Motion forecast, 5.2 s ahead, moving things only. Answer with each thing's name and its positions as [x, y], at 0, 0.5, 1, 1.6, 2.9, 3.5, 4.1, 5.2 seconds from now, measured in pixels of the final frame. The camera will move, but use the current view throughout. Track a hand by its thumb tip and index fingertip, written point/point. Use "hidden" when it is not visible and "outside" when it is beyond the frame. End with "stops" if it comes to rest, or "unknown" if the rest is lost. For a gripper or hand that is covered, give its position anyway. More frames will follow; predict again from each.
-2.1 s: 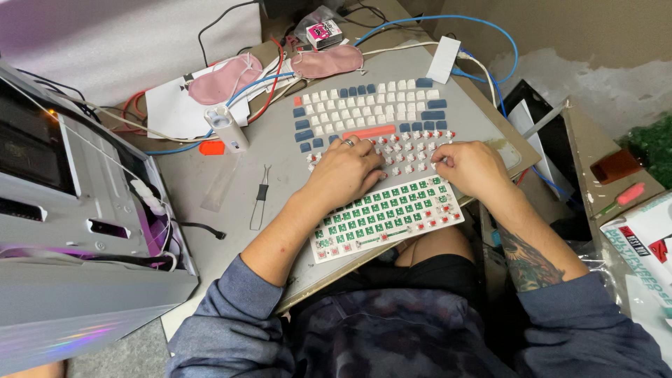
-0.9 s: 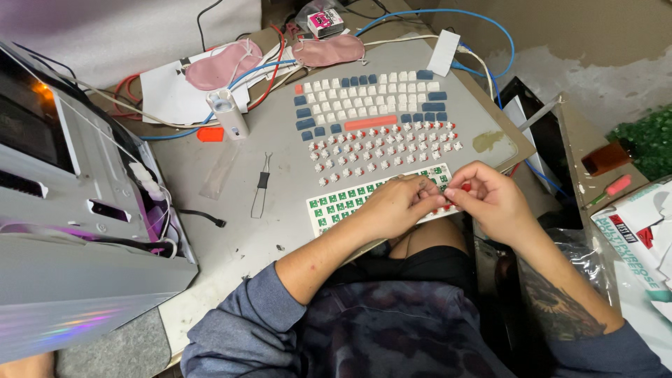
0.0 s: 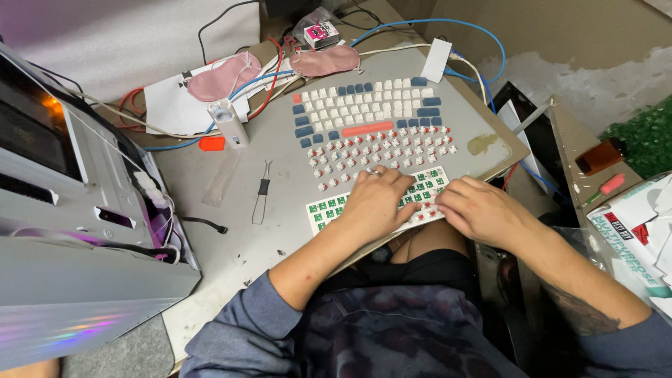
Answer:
left hand: [417, 208]/[411, 181] [406, 243]/[394, 174] [403, 237]/[397, 175] [402, 238]/[397, 175] [405, 237]/[401, 173] [405, 238]/[403, 172] stops
right hand: [445, 215]/[441, 205] [446, 214]/[440, 206] [445, 212]/[438, 205] [442, 206]/[439, 200] [440, 201]/[439, 196] [439, 204]/[439, 198] [439, 207]/[438, 196] [443, 199]/[435, 188]

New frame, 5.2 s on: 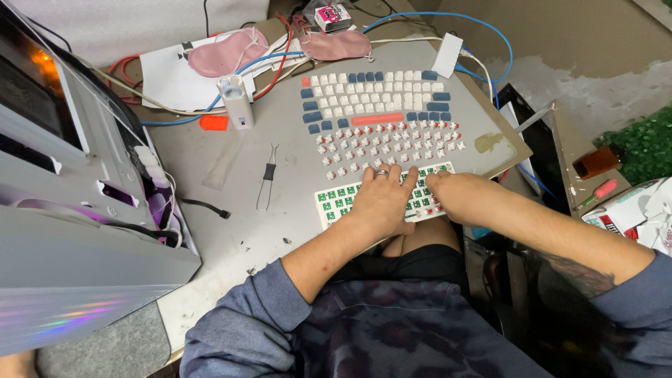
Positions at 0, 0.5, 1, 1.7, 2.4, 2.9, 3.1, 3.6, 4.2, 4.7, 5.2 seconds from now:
white keyboard base with green circuit board: [388, 200] [389, 199] [384, 200] [384, 200] [389, 205] [389, 205] [389, 205] [389, 205] [389, 205] [389, 205] [372, 204]
red switch puller: hidden [436, 196] [434, 198] [474, 164] [480, 160] [482, 165] [489, 159] [489, 167] [486, 165] [480, 178] [457, 200]
red and white key switch: hidden hidden hidden [456, 166] [448, 157] stops
left hand: [408, 234]/[411, 167] [422, 232]/[403, 169] [415, 230]/[402, 174] [413, 229]/[402, 173] [458, 164]/[459, 150] [468, 159]/[460, 153] [456, 159]/[453, 152] [457, 150]/[454, 141] [448, 160]/[442, 156] [403, 187]/[398, 162] [415, 235]/[412, 165]
right hand: [446, 199]/[438, 188] [437, 208]/[442, 197] [436, 210]/[439, 198] [466, 181]/[470, 163] [465, 167]/[464, 156] [468, 173]/[463, 161] [478, 165]/[475, 154] [473, 173]/[471, 161] [471, 171]/[470, 158] [464, 187]/[462, 172] [451, 210]/[448, 194]

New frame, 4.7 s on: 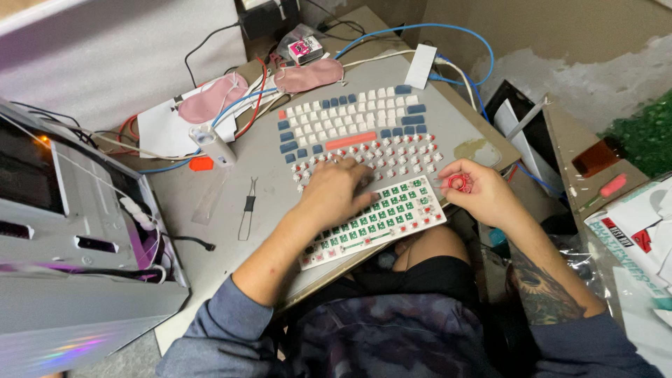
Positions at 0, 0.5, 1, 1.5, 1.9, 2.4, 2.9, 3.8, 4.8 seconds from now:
red switch puller: [458, 182] [435, 206] [422, 210] [435, 191] [446, 175] [461, 154] [464, 167] [468, 168] [488, 152]
red and white key switch: hidden hidden hidden hidden hidden [447, 158] [443, 167] [449, 166] [469, 147]
left hand: [374, 200]/[368, 176] [394, 246]/[384, 177] [396, 243]/[388, 179] [396, 242]/[389, 181] [397, 242]/[389, 184] [396, 240]/[389, 184] [413, 199]/[413, 165] [436, 170]/[447, 170] [459, 165]/[457, 159]
right hand: [443, 192]/[440, 178] [430, 218]/[426, 202] [425, 217]/[429, 204] [426, 219]/[428, 207] [424, 223]/[427, 210] [456, 168]/[455, 153] [451, 178]/[447, 164] [457, 177]/[456, 162] [478, 155]/[477, 146]

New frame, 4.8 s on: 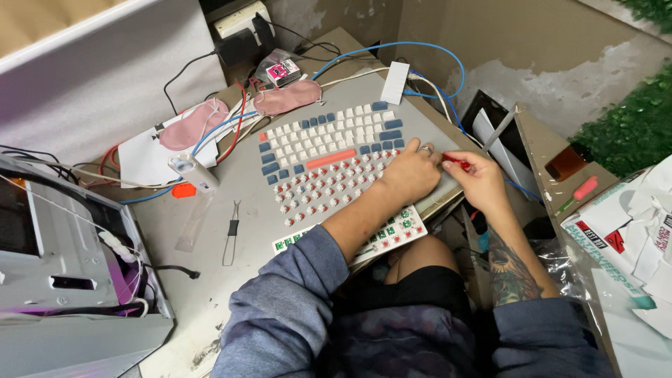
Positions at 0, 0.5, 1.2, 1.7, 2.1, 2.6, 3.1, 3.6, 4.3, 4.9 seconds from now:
white keyboard base with green circuit board: [352, 242] [352, 242] [351, 239] [350, 240] [358, 242] [367, 232] [359, 236] stops
red switch puller: [457, 162] [447, 159] [431, 175] [426, 178] [436, 206] [443, 202] [444, 189] [415, 180] [430, 177] [369, 213]
red and white key switch: [438, 159] [415, 181] [415, 181] [415, 181] [415, 181] [415, 181] [415, 181] [405, 185] [412, 178] [416, 176]
left hand: [428, 177]/[426, 171] [326, 218]/[322, 202] [291, 285]/[285, 225] [286, 301]/[283, 227] [275, 319]/[264, 231] [297, 296]/[276, 222] [282, 298]/[269, 225] [276, 303]/[264, 227] [276, 299]/[263, 224] [282, 294]/[271, 224]
right hand: [447, 166]/[446, 156] [451, 162]/[448, 157] [436, 180]/[432, 174] [431, 183]/[428, 177] [441, 211]/[437, 204] [448, 207]/[443, 202] [436, 198]/[439, 188] [406, 186]/[410, 177] [414, 185]/[419, 171] [362, 223]/[364, 209]

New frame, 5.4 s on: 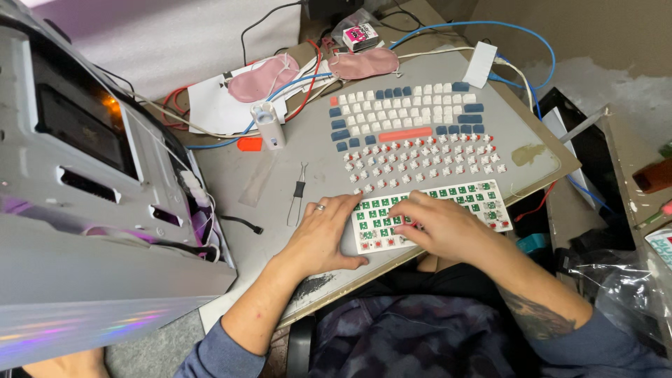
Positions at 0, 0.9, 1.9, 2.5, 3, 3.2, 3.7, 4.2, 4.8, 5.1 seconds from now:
white keyboard base with green circuit board: [430, 216] [432, 219] [445, 211] [447, 212] [451, 213] stops
red switch puller: [405, 219] hidden [531, 199] [539, 209] [481, 206] [457, 211] [412, 234] hidden hidden hidden
red and white key switch: [364, 246] [364, 246] [364, 246] [364, 246] [364, 246] [364, 246] [364, 246] [377, 243] [392, 240] hidden
left hand: [362, 266]/[360, 194] [360, 264]/[356, 196] [383, 254]/[381, 191] stops
right hand: [399, 233]/[395, 217] [370, 257]/[374, 245] [521, 197]/[528, 196] [526, 205]/[535, 202] [468, 209]/[474, 196] [445, 219]/[451, 204] [406, 240]/[410, 227] [391, 251]/[396, 239] stops

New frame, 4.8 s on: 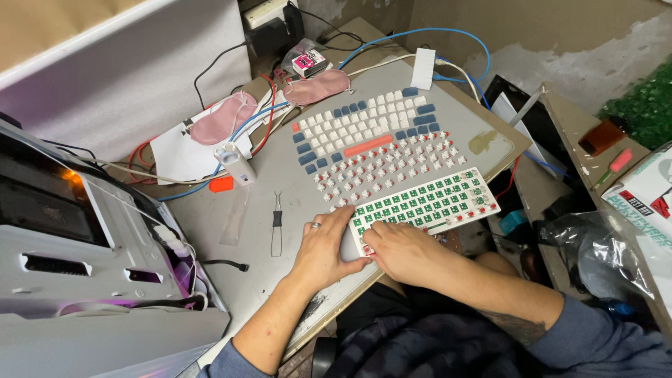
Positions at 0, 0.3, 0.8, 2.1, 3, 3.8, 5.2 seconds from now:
white keyboard base with green circuit board: [423, 212] [424, 212] [423, 212] [423, 212] [417, 217] [415, 226] [415, 226]
red switch puller: hidden hidden hidden hidden [385, 203] [361, 209] [378, 204]
red and white key switch: [368, 250] hidden hidden hidden [373, 205] [344, 214] hidden
left hand: [367, 264]/[351, 207] [366, 263]/[351, 208] [363, 264]/[351, 206] [363, 266]/[350, 208] [363, 272]/[352, 213] [334, 226]/[327, 209] [325, 227]/[330, 215]
right hand: [375, 258]/[374, 244] [375, 259]/[373, 245] [374, 258]/[368, 248] [372, 263]/[374, 252] [384, 216]/[388, 201] [352, 222]/[348, 209] [367, 217]/[365, 204]

